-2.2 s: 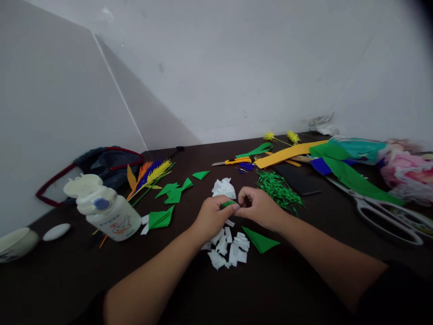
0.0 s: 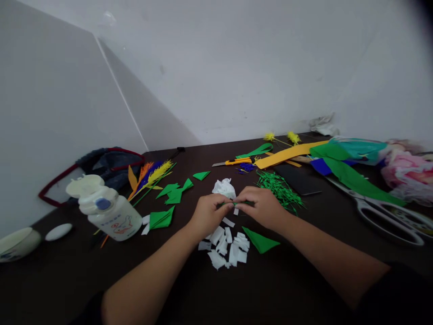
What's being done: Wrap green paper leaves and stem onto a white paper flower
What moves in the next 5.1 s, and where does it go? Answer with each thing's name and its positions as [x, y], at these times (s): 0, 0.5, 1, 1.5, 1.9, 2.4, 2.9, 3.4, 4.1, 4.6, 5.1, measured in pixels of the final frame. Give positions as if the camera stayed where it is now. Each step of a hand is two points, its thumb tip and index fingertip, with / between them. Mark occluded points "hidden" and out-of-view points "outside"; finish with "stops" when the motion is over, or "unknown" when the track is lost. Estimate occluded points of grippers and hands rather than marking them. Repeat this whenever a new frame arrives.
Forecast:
rolled green paper piece: [234, 203] [233, 207] [233, 207] [232, 207] [232, 207] [233, 207] [234, 208] [230, 214] [233, 204] [233, 205] [236, 207]
left hand: [233, 205]/[235, 209] [234, 207]/[236, 216] [232, 205]/[234, 214] [235, 209]/[236, 211] [231, 211]/[229, 211] [232, 210]/[232, 212] [236, 213]/[233, 207] [235, 206]/[236, 215] [235, 208]/[232, 211] [234, 210]/[228, 211] [241, 212]/[234, 215]
right hand: [237, 205]/[234, 205] [239, 208]/[233, 211] [238, 209]/[234, 211] [239, 206]/[236, 209] [238, 208]/[236, 208] [238, 208]/[235, 209] [240, 207]/[237, 207] [240, 205]/[238, 206] [235, 202]/[234, 204] [236, 203]/[233, 204] [235, 198]/[246, 206]

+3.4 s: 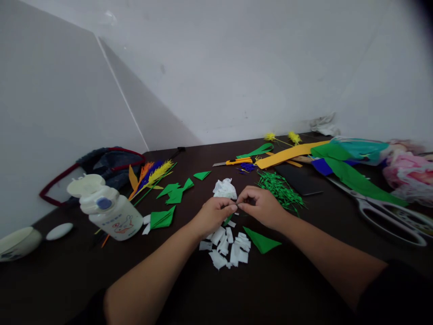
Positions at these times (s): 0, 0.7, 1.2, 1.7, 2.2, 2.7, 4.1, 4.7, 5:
rolled green paper piece: [231, 214] [234, 204] [234, 204] [237, 206] [237, 208] [238, 217] [242, 206] [245, 205] [247, 206]
left hand: [236, 206]/[237, 214] [236, 208]/[233, 211] [235, 210]/[229, 211] [242, 212]/[235, 214] [244, 211]/[240, 217] [245, 211]/[241, 220] [245, 210]/[247, 220] [244, 213]/[250, 224] [244, 214]/[244, 223]
right hand: [241, 205]/[239, 206] [236, 202]/[235, 204] [237, 202]/[234, 204] [236, 198]/[247, 206] [238, 199]/[242, 206] [241, 198]/[238, 203] [239, 197]/[249, 203] [240, 194]/[255, 201] [241, 193]/[255, 201]

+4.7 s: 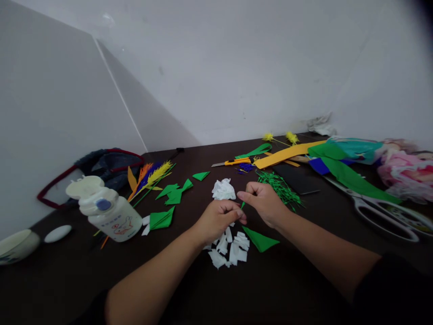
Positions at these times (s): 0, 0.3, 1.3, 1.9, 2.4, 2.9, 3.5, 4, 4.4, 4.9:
stack of green paper triangles: [260, 240] [260, 240] [260, 240] [260, 240] [260, 240] [260, 240] [260, 240] [261, 240] [248, 226] [245, 218]
left hand: [242, 213]/[248, 223] [242, 214]/[243, 223] [241, 209]/[238, 213] [231, 201]/[228, 204] [219, 200]/[218, 204] [225, 210]/[226, 211] [226, 224]/[226, 219] [229, 218]/[229, 221] [245, 220]/[242, 219] [238, 206]/[239, 214]
right hand: [239, 193]/[253, 200] [240, 193]/[253, 200] [238, 191]/[251, 199] [262, 177]/[269, 186] [261, 201]/[259, 201] [247, 215]/[244, 215] [253, 232]/[245, 225] [254, 231]/[253, 229] [246, 216]/[245, 210] [244, 209]/[246, 203]

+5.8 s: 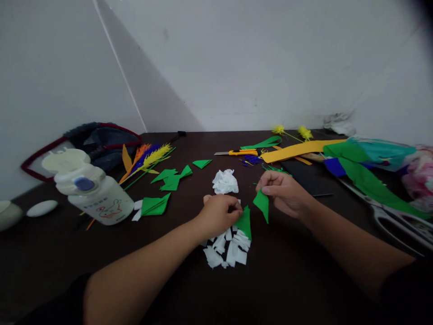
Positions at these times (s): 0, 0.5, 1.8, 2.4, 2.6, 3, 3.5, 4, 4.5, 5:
green paper triangle: [262, 204] [252, 214] [219, 185] [218, 187] [219, 189] [219, 189] [220, 189] [220, 190] [221, 190] [226, 195]
small white paper strip: [238, 205] [238, 205] [238, 205] [238, 205] [238, 205] [238, 203] [247, 195] [250, 192] [252, 189] hidden
left hand: [241, 212]/[241, 217] [253, 212]/[251, 196] [220, 183]/[216, 183] [219, 183]/[212, 188] [220, 185]/[214, 190] [221, 185]/[214, 190] [221, 186]/[215, 191] [222, 186]/[215, 191] [223, 186]/[216, 192] [230, 190]/[221, 195]
right hand: [261, 192]/[264, 187] [255, 203]/[259, 198] [229, 187]/[229, 189] [236, 187]/[245, 194] [239, 203]/[237, 202] [241, 201]/[238, 203] [250, 193]/[246, 195] [255, 203]/[254, 206] [252, 187]/[248, 187] [247, 188]/[253, 193]

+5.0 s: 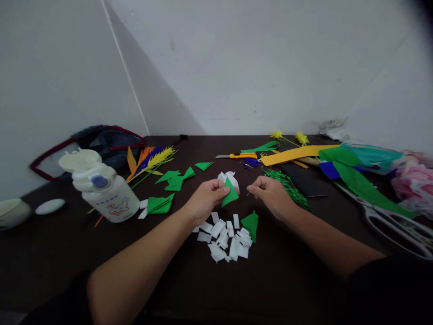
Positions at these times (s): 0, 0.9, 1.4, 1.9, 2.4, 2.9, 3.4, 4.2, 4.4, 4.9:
green paper triangle: [230, 193] [237, 203] [236, 201] [227, 193] stops
left hand: [233, 189]/[225, 193] [239, 200]/[232, 203] [239, 197]/[231, 201] [229, 189]/[221, 194] stops
right hand: [248, 188]/[254, 193] [241, 202]/[245, 199] [244, 193]/[244, 196] [244, 194]/[240, 192] [244, 189]/[253, 198] [246, 193]/[244, 192] [246, 187]/[255, 199] [237, 215]/[238, 217] [237, 213]/[231, 216] [239, 219]/[234, 220]

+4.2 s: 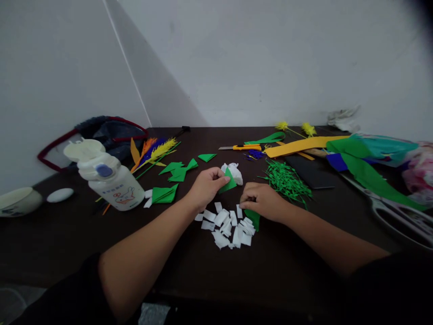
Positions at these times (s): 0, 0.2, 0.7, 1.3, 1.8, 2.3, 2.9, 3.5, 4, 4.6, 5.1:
green paper triangle: [229, 181] [229, 182] [230, 183] [234, 190] [235, 184] [239, 193] [234, 194] hidden hidden hidden [225, 179]
small white paper strip: [239, 211] [239, 211] [239, 212] [240, 198] hidden hidden hidden hidden hidden hidden hidden
left hand: [230, 178]/[222, 183] [230, 178]/[224, 183] [232, 179]/[223, 184] [239, 186]/[231, 189] [236, 178]/[231, 183] [241, 189]/[229, 192] [236, 189]/[227, 192] [227, 184]/[229, 184] [220, 186]/[225, 193] [216, 179]/[222, 189] [225, 178]/[219, 183]
right hand: [240, 205]/[241, 207] [240, 203]/[234, 206] [242, 208]/[237, 210] [244, 195]/[246, 196] [244, 190]/[239, 182] [249, 192]/[250, 193] [248, 185]/[246, 190] [233, 185]/[237, 189] [195, 207]/[200, 212] [190, 213]/[194, 217] [231, 182]/[227, 183]

